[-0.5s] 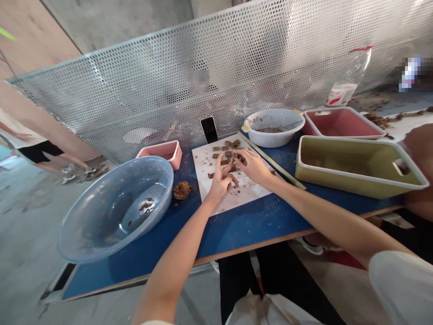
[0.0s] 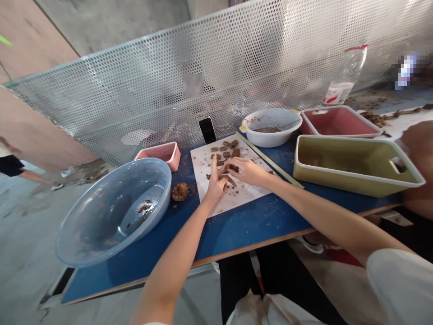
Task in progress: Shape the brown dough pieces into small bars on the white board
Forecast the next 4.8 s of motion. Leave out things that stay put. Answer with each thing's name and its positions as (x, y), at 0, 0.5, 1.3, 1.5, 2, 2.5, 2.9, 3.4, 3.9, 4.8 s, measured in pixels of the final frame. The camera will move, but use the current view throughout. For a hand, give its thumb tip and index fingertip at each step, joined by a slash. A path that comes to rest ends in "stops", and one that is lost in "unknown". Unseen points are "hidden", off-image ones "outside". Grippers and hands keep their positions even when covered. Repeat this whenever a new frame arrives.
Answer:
left hand: (230, 178)/(213, 153) (224, 174)/(208, 152) (230, 185)/(230, 161) (231, 186)/(233, 164) (228, 185)/(232, 161) (230, 188)/(236, 158) (226, 176)/(235, 161) (232, 149)/(228, 139) (250, 170)/(249, 159) (253, 173)/(258, 157)
right hand: (229, 171)/(223, 168) (229, 171)/(229, 167) (233, 176)/(244, 184) (231, 176)/(247, 183) (233, 176)/(239, 187) (229, 175)/(243, 185) (234, 176)/(236, 182) (234, 155)/(224, 144) (251, 132)/(240, 126) (256, 149)/(251, 137)

